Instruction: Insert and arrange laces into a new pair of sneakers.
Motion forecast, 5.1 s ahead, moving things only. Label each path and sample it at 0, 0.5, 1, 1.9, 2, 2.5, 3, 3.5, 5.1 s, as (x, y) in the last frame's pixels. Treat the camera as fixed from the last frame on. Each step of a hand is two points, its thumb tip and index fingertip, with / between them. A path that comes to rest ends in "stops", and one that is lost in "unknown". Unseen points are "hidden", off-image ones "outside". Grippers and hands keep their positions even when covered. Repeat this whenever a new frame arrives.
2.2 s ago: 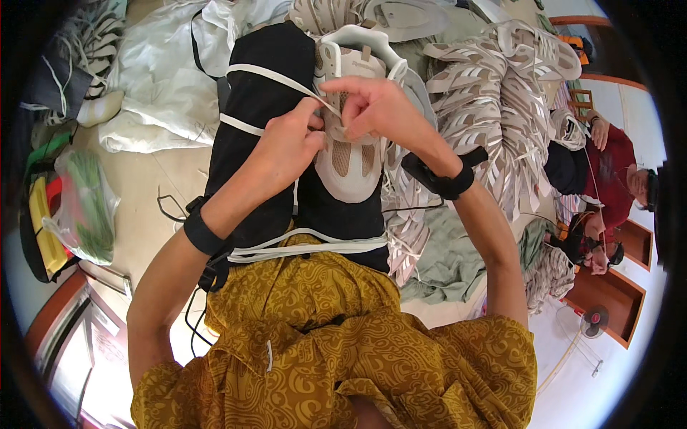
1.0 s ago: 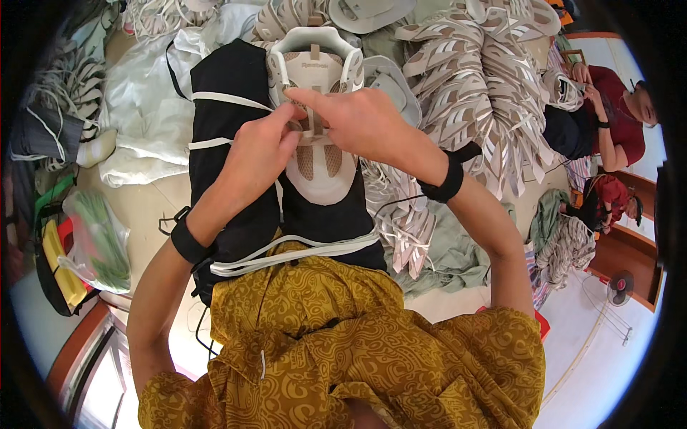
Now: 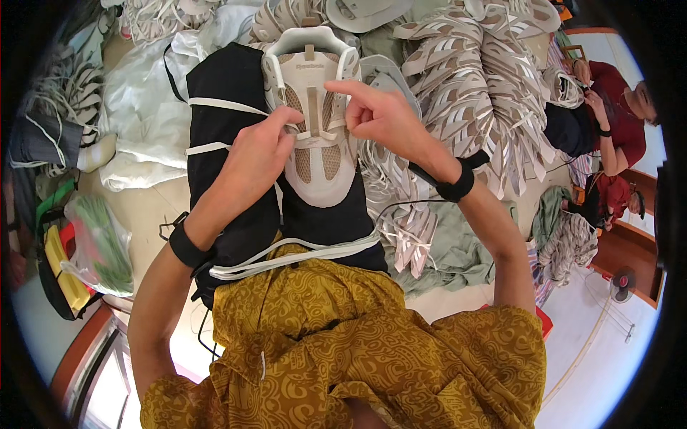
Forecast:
white flat shoelace: (301, 131) (307, 132) (328, 124) (317, 113) (316, 110) (304, 105) (282, 79) (313, 31) hidden
beige and white sneaker upper: (313, 118) (315, 118) (320, 116) (323, 119) (322, 119) (315, 117) (310, 115) (347, 119) (332, 132)
left hand: (287, 136)/(296, 119) (286, 139)/(295, 121) (314, 128)/(317, 117) (312, 89)/(302, 106) (310, 84)/(299, 101) (292, 75)/(274, 79) (235, 13)/(248, 26) unknown
right hand: (356, 127)/(326, 86) (343, 129)/(323, 98) (357, 112)/(340, 81) (336, 141)/(325, 94) (331, 144)/(323, 94) (332, 125)/(333, 79) (331, 127)/(332, 81) (328, 65)/(319, 10) unknown

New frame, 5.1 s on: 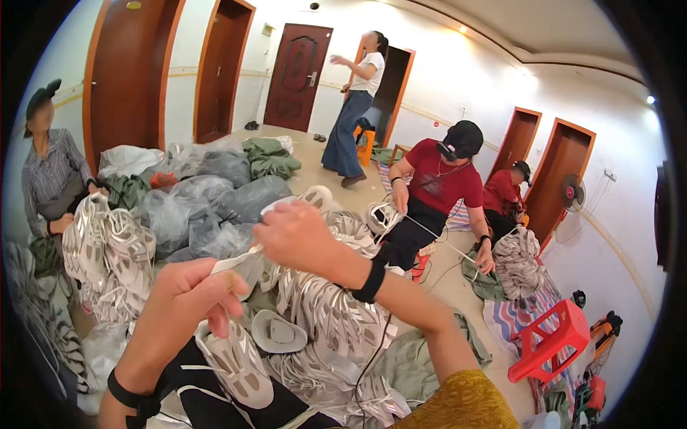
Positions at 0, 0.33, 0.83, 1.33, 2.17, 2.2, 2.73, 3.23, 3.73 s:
white flat shoelace: (238, 258) (275, 264) (240, 340) (259, 341) (279, 326) (279, 327) (282, 289) (191, 187) (168, 138)
left hand: (226, 276)/(238, 294) (259, 284)/(269, 298) (164, 280)/(168, 280) (226, 402)/(221, 397) (79, 201)/(93, 203) (71, 183)/(86, 184) unknown
right hand: (259, 244)/(264, 238) (297, 242)/(288, 242) (387, 139)/(371, 124) (416, 134)/(403, 122) (445, 90)/(442, 79) (444, 86)/(442, 73) outside unknown

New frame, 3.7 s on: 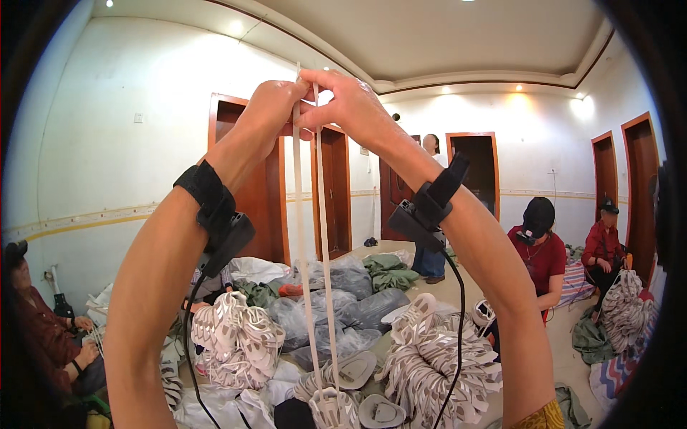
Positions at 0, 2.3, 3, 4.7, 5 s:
white flat shoelace: (325, 279) (356, 358) (355, 349) outside (332, 421)
left hand: (303, 85)/(316, 101) (195, 295)/(198, 299) (302, 291)/(312, 296) unknown
right hand: (306, 122)/(313, 104) (379, 303)/(370, 289) (355, 325)/(336, 307) (461, 272)/(458, 275) (456, 316)/(453, 304)

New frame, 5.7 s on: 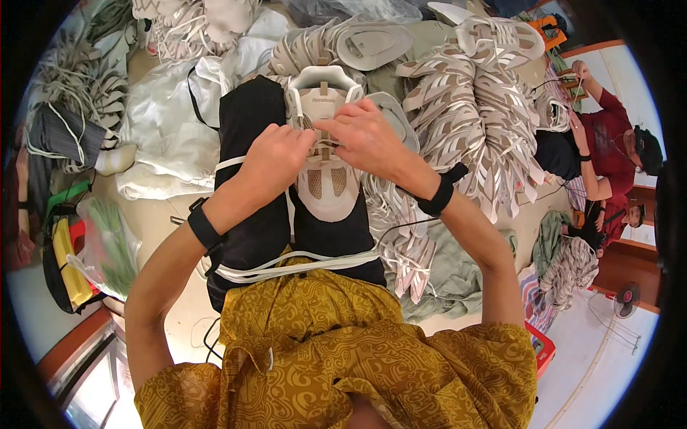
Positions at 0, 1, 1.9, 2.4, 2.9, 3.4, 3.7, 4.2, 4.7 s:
white flat shoelace: (320, 152) (324, 149) (324, 151) (323, 151) (325, 152) (324, 151) (327, 147) (332, 158) (335, 157)
left hand: (301, 153)/(306, 141) (287, 140)/(290, 144) (277, 136)/(278, 141) (256, 128)/(252, 134) (226, 122)/(224, 129) (156, 128)/(158, 126) (141, 131)/(140, 129) (137, 136)/(135, 142) (142, 137)/(143, 137)
right hand: (338, 141)/(320, 128) (368, 137)/(366, 132) (366, 141)/(357, 148) (419, 114)/(414, 106) (423, 109)/(419, 101) (483, 111)/(480, 101) (526, 126)/(525, 116) (561, 153)/(558, 144) (572, 167)/(570, 160)

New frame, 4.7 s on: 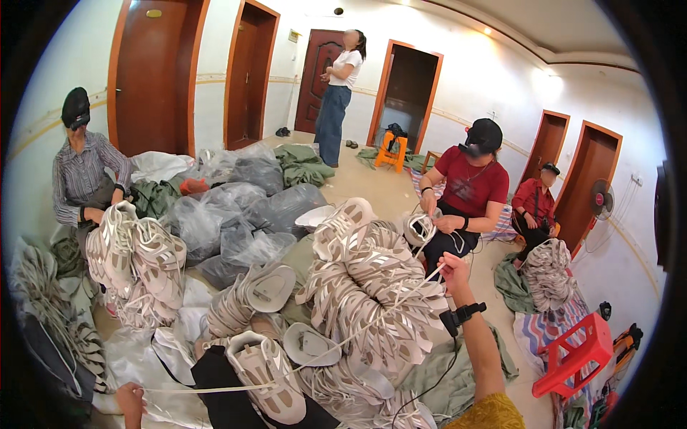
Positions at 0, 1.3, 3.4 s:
left hand: (138, 391)/(139, 390) (101, 375)/(103, 372) unknown
right hand: (447, 256)/(444, 252) (483, 241)/(480, 236) (504, 239)/(504, 233)

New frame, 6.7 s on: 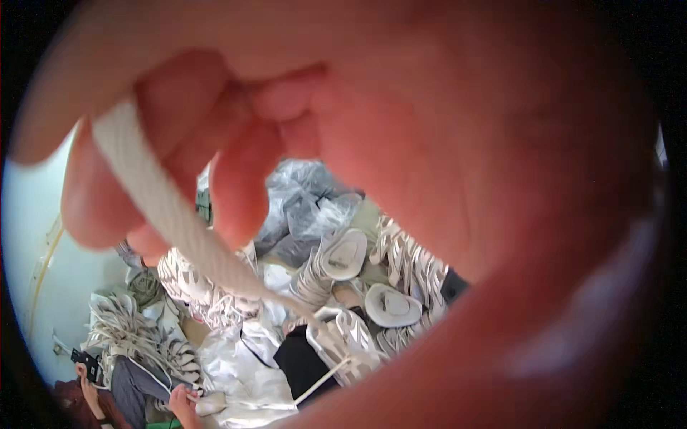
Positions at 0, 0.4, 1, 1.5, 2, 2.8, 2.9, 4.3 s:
white flat shoelace: (242, 279) (355, 357) (357, 355) (336, 372) stops
left hand: (181, 387)/(184, 387) (195, 381)/(198, 380) (207, 381)/(208, 377) (299, 373)/(302, 369) (322, 373)/(322, 367) stops
right hand: (311, 321)/(252, 206) (312, 293)/(272, 239) (416, 311)/(407, 302) (366, 360)/(357, 352) (354, 367)/(345, 360) (355, 365)/(347, 357) stops

